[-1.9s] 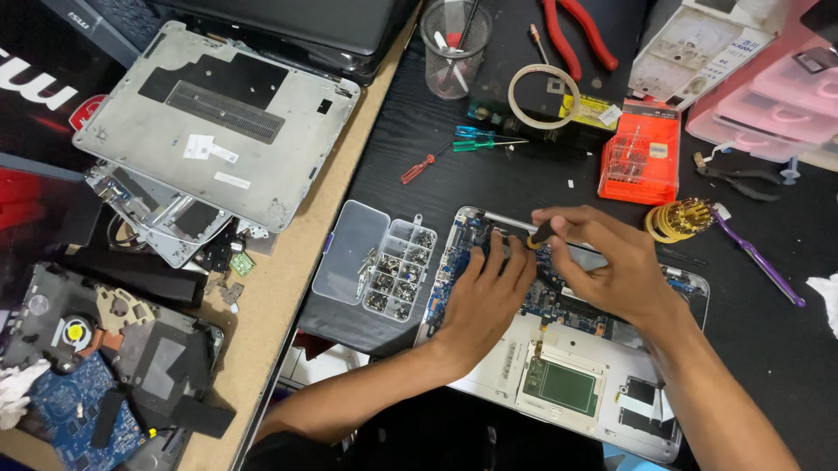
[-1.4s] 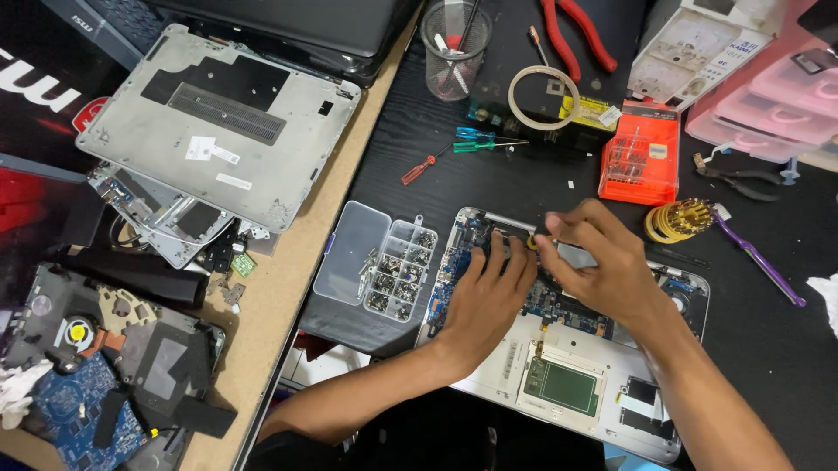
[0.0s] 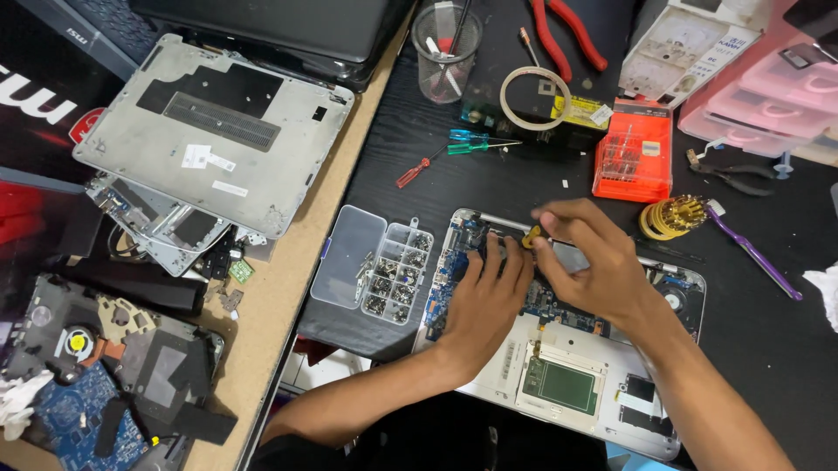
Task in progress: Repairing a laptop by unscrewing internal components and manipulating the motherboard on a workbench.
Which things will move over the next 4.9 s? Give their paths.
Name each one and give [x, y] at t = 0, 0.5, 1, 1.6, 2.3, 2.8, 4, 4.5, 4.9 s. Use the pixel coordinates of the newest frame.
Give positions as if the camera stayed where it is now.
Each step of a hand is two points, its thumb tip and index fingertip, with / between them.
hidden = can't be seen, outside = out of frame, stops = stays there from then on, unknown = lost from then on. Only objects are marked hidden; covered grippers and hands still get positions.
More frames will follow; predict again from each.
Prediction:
yellow and black screwdriver: [537, 233] [535, 234] [542, 241] [587, 239] [577, 239] [578, 234] [610, 221] [627, 223] [663, 229]
left hand: [512, 278]/[526, 252] [512, 280]/[527, 254] [514, 279]/[524, 254] [513, 269]/[513, 235] [516, 267]/[516, 236] [517, 267]/[521, 246] [548, 215]/[542, 211] [554, 221]/[552, 229] [593, 231]/[598, 219]
right hand: [531, 236]/[539, 232] [526, 232]/[537, 228] [540, 235]/[559, 238] [600, 232]/[625, 220] [587, 234]/[612, 224] [587, 237]/[615, 226] [622, 221]/[653, 217] [652, 221]/[677, 218] [717, 237]/[733, 242]

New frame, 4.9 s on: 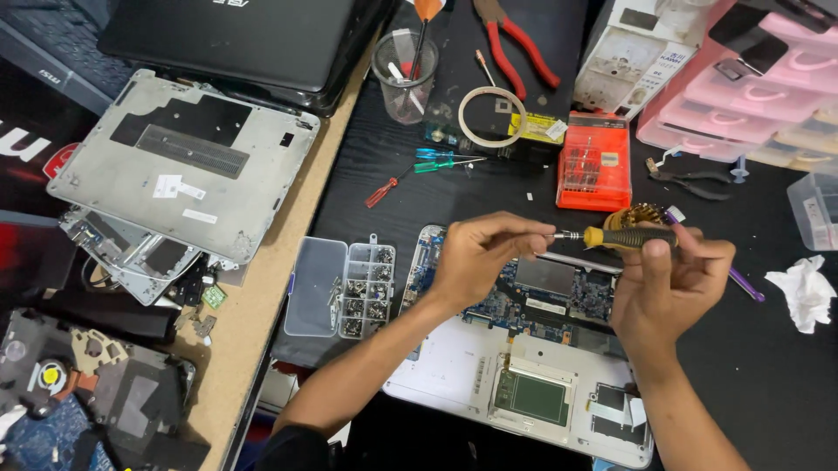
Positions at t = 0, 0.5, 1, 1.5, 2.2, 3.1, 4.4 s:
yellow and black screwdriver: [615, 238] [615, 250] [605, 247] [600, 252] [595, 244] [574, 245] [570, 239]
left hand: [543, 244]/[548, 232] [541, 247]/[546, 235] [531, 238]/[539, 226] [528, 242]/[532, 228] [527, 244]/[530, 232] [343, 272]/[300, 229] [301, 241]/[300, 228]
right hand: [663, 245]/[680, 248] [658, 264]/[692, 266] [643, 267]/[676, 259] [634, 269]/[668, 258] [626, 258]/[656, 247] [604, 245]/[609, 232] [601, 236]/[608, 225]

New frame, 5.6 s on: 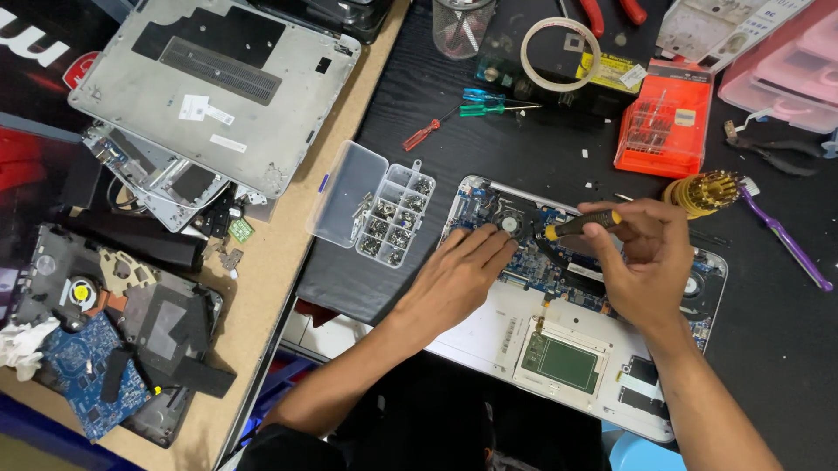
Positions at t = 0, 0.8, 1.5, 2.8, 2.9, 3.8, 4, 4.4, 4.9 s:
yellow and black screwdriver: [576, 225] [572, 228] [580, 233] [575, 242] [575, 241] [560, 239] [559, 239] [542, 235] [536, 235]
left hand: [474, 260]/[512, 244] [481, 260]/[512, 244] [514, 253]/[514, 233] [521, 245]/[519, 242] [514, 246]/[521, 230] [503, 251]/[511, 249] stops
right hand: [590, 229]/[621, 213] [583, 235]/[614, 219] [596, 239]/[628, 226] [586, 254]/[621, 241] [585, 252]/[623, 239] [563, 246]/[590, 232] [558, 246]/[584, 233] [538, 243]/[545, 227] [538, 240]/[536, 224]

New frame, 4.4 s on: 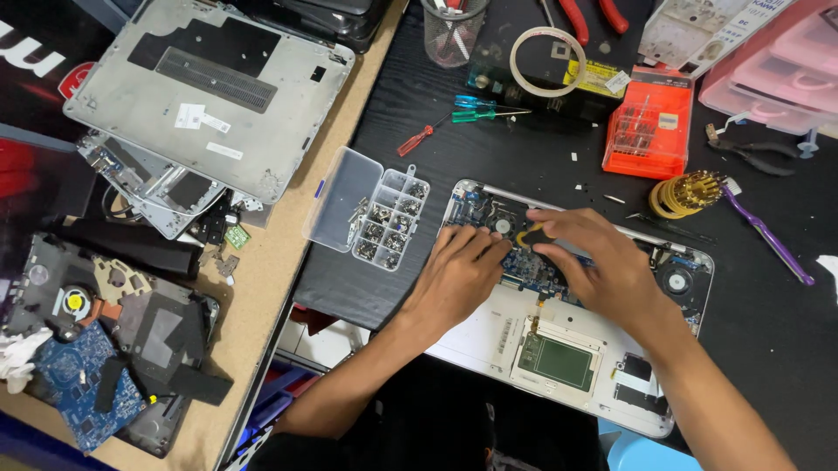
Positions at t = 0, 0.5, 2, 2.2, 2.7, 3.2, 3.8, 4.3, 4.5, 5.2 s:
right hand: [531, 243]/[537, 226] [530, 240]/[528, 225] [529, 237]/[539, 227] [528, 239]/[537, 225] [527, 242]/[541, 235] [528, 236]/[531, 234] [527, 240]/[535, 229] [520, 237]/[517, 228] [530, 235]/[536, 227] [529, 239]/[529, 232]

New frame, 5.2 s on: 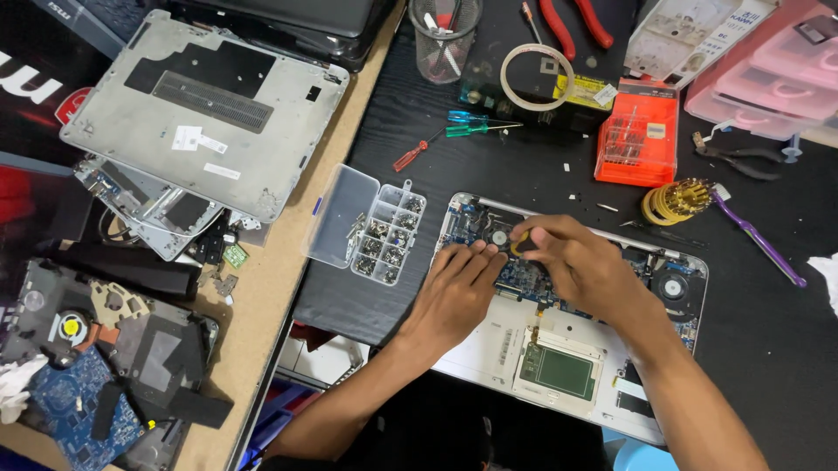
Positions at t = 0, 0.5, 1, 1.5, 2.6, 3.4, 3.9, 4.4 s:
yellow and black screwdriver: [522, 243] [524, 246] [522, 247] [559, 219] [548, 218] [542, 219] [537, 222] [533, 224]
left hand: [489, 269]/[504, 254] [490, 270]/[505, 255] [489, 272]/[503, 255] [488, 267]/[504, 255] [493, 260]/[514, 236] [498, 260]/[520, 238] [489, 257]/[514, 237] [488, 259]/[512, 237]
right hand: [526, 252]/[526, 244] [528, 248]/[531, 258] [526, 251]/[532, 256] [553, 221]/[571, 198] [538, 225]/[561, 206] [539, 224]/[545, 209] [534, 227]/[532, 214] [552, 235]/[536, 209]

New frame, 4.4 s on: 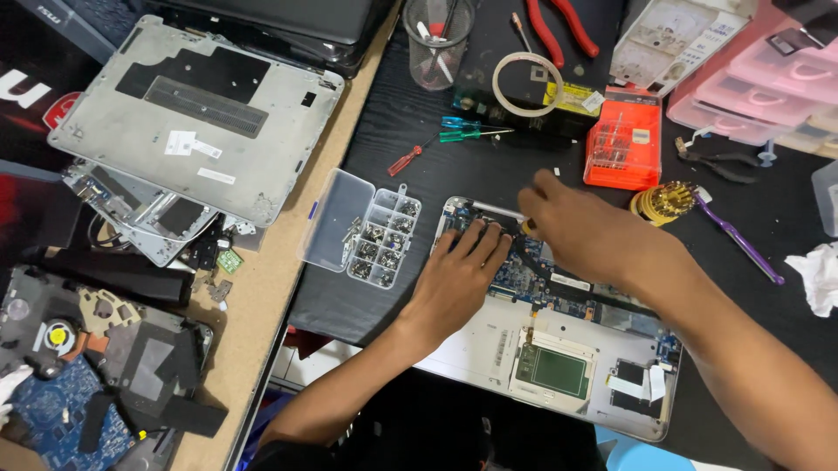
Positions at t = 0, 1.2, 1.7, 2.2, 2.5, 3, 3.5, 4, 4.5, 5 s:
yellow and black screwdriver: [529, 226] hidden hidden [550, 219] [540, 221] [543, 231] [541, 233] [550, 213] [547, 213] [655, 183]
left hand: [485, 261]/[509, 239] [491, 260]/[510, 238] [482, 236]/[496, 235] [515, 227]/[513, 213] [515, 231]/[512, 216] [519, 227]/[512, 214] [516, 228]/[515, 210] [510, 228]/[516, 200] [513, 230]/[519, 217] [505, 228]/[517, 228]
right hand: [547, 236]/[531, 212] [550, 234]/[526, 205] [511, 229]/[521, 218] [524, 233]/[550, 194] [533, 229]/[543, 206] [543, 247]/[547, 231] [537, 242]/[550, 227] [544, 229]/[571, 193] [541, 226]/[571, 193] [664, 184]/[711, 186]

